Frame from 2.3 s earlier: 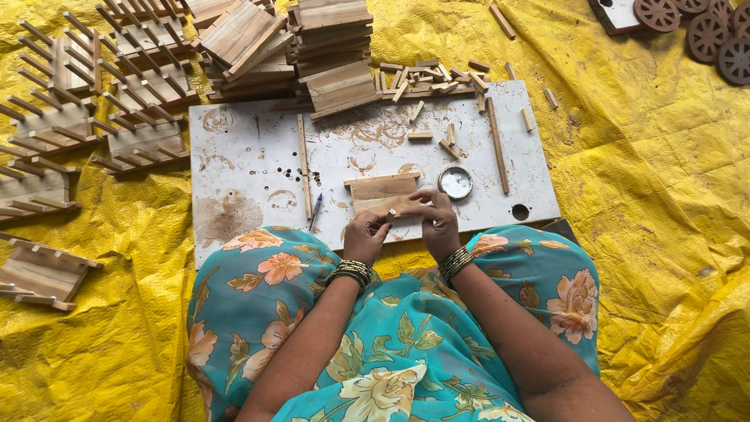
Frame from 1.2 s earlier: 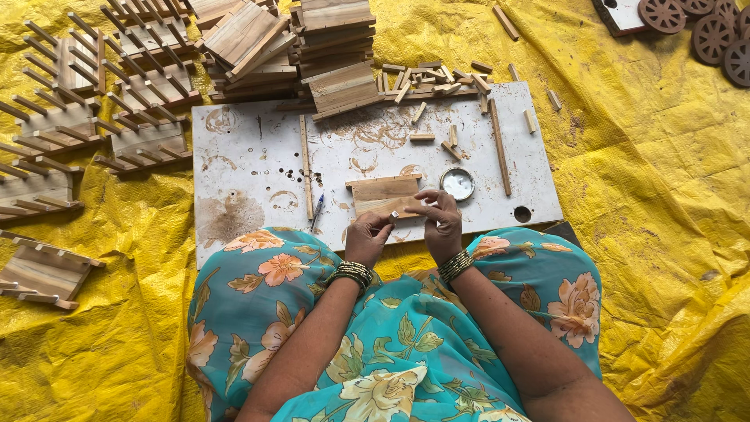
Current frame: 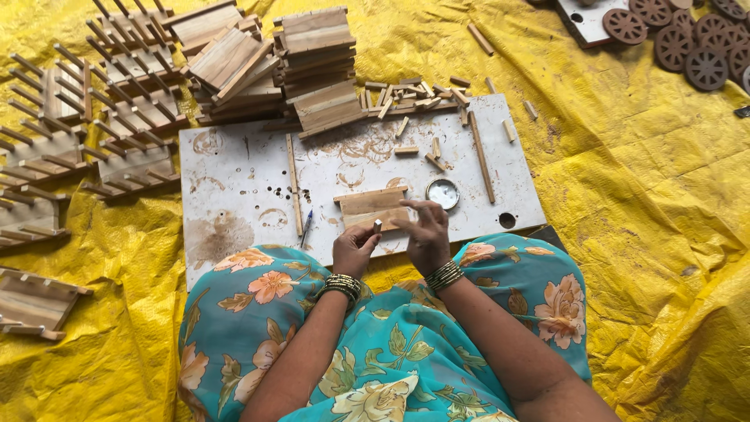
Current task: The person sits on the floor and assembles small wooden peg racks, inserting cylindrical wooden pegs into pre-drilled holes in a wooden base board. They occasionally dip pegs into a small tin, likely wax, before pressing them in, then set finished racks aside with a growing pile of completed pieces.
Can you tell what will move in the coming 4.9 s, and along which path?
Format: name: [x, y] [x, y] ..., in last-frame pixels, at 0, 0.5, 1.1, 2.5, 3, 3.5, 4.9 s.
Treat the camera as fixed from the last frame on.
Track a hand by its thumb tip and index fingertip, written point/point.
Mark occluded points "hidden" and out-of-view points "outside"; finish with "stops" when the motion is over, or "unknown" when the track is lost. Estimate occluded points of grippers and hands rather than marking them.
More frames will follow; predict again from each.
small wooden peg: [377, 226] [367, 225] [370, 243] [416, 186] [414, 188] stops
left hand: [380, 235]/[377, 228] [376, 233]/[376, 223] [376, 237]/[370, 230] [410, 264]/[410, 231] stops
right hand: [412, 228]/[393, 218] [413, 223]/[426, 190] [376, 257]/[374, 232] [421, 186]/[421, 158] [418, 190]/[418, 169] stops

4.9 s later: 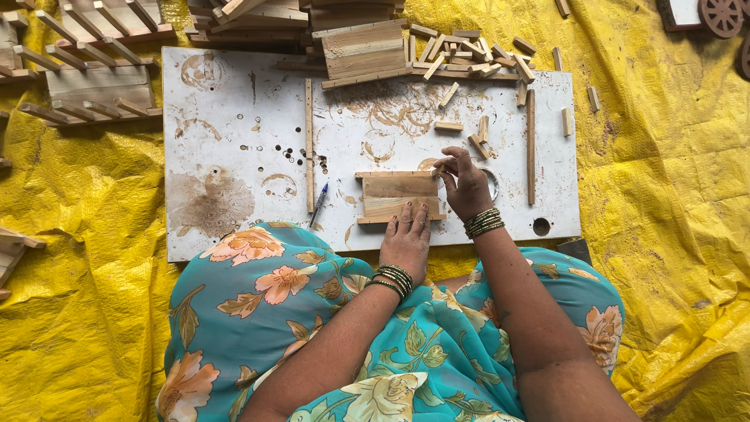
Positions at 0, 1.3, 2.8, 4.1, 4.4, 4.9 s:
small wooden peg: [478, 148] [478, 148] [478, 148] [492, 146] [444, 205] [400, 224]
left hand: [420, 252]/[427, 213] [417, 250]/[425, 212] [416, 248]/[426, 211] [414, 226]/[422, 215] [411, 231]/[420, 208] [392, 230]/[393, 218]
right hand: [439, 172]/[445, 151] [438, 171]/[442, 151] [442, 172]/[450, 139] [496, 152]/[534, 119] [457, 208]/[484, 174] [436, 231]/[430, 201]

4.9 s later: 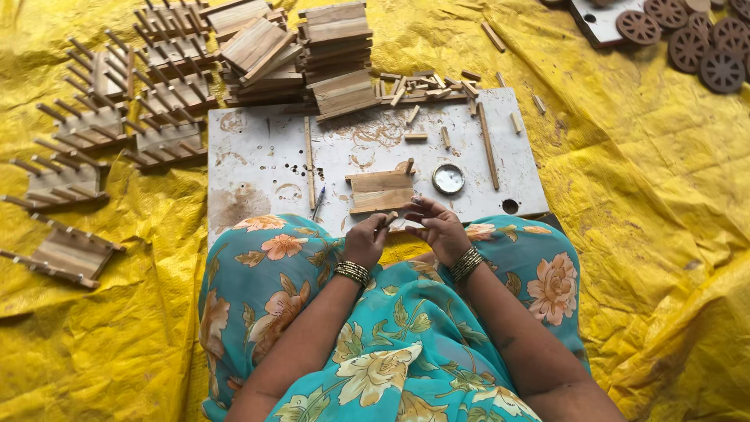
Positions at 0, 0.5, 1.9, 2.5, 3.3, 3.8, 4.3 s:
right hand: [423, 223]/[415, 200] [415, 238]/[401, 204] [423, 222]/[401, 216] [414, 231]/[388, 214] [418, 226]/[392, 215] stops

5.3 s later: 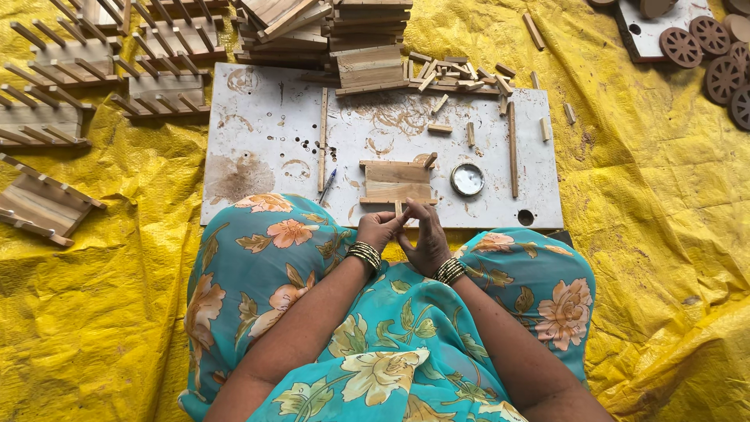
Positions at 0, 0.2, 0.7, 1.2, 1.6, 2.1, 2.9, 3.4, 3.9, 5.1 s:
small wooden peg: [398, 210] [405, 206] [411, 216] [411, 193] [437, 147] [424, 155] [420, 162] stops
left hand: [410, 211]/[409, 218] [409, 210]/[415, 217] [409, 208]/[415, 214] [412, 199]/[423, 211] [438, 242]/[433, 222] [434, 242]/[430, 221] [433, 248]/[431, 218] stops
right hand: [400, 234]/[407, 200] [402, 231]/[416, 198] [407, 227]/[431, 193] [424, 208]/[430, 191] [452, 160]/[470, 128] [441, 160]/[449, 134] [438, 169]/[442, 148] [437, 170]/[440, 151] stops

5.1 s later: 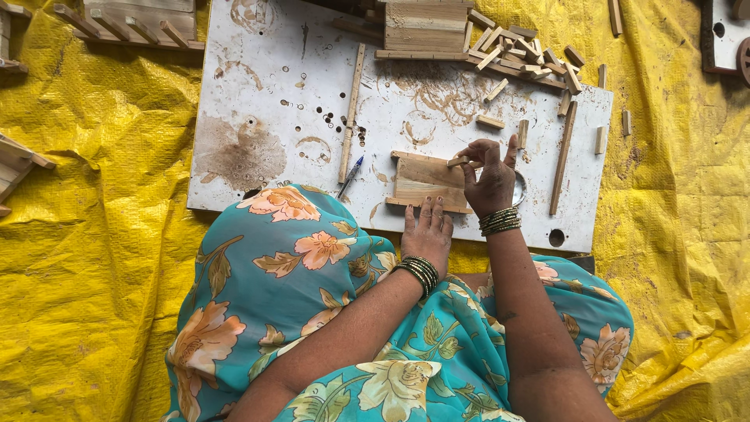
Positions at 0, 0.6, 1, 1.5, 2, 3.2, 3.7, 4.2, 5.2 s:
left hand: [441, 250]/[445, 212] [440, 252]/[446, 212] [441, 245]/[446, 209] [423, 224]/[427, 194] [389, 183]/[381, 184] outside outside [490, 163]/[481, 159] [478, 87]/[473, 86]
right hand: [465, 162]/[474, 147] [461, 166]/[472, 141] [480, 160]/[502, 130] [615, 205]/[670, 200] [552, 208]/[589, 190] [528, 204]/[557, 183] [528, 190]/[554, 169] [553, 177]/[583, 163] [546, 177]/[572, 162]

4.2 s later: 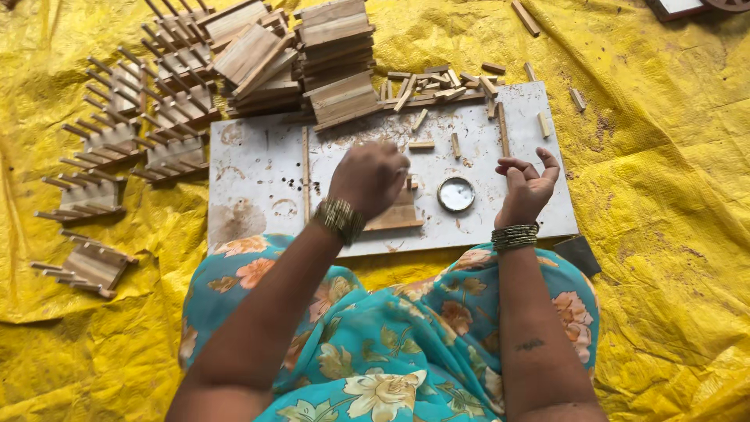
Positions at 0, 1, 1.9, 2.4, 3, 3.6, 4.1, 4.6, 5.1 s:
small wooden peg: [421, 145] hidden [357, 218] [371, 220] [385, 224] stops
left hand: [406, 176]/[399, 175] [418, 122]/[415, 122] [363, 222]/[359, 217] [376, 226]/[373, 219] [387, 229]/[390, 217] [389, 227]/[393, 216] [390, 227]/[394, 217] [391, 229]/[393, 221] [390, 228]/[389, 219]
right hand: [511, 170]/[539, 148] [502, 172]/[525, 151] [484, 206]/[461, 182] [471, 221]/[461, 188] [471, 207]/[458, 183] [424, 237]/[393, 219] [427, 238]/[391, 219] [424, 238]/[390, 219] [420, 240]/[384, 219]

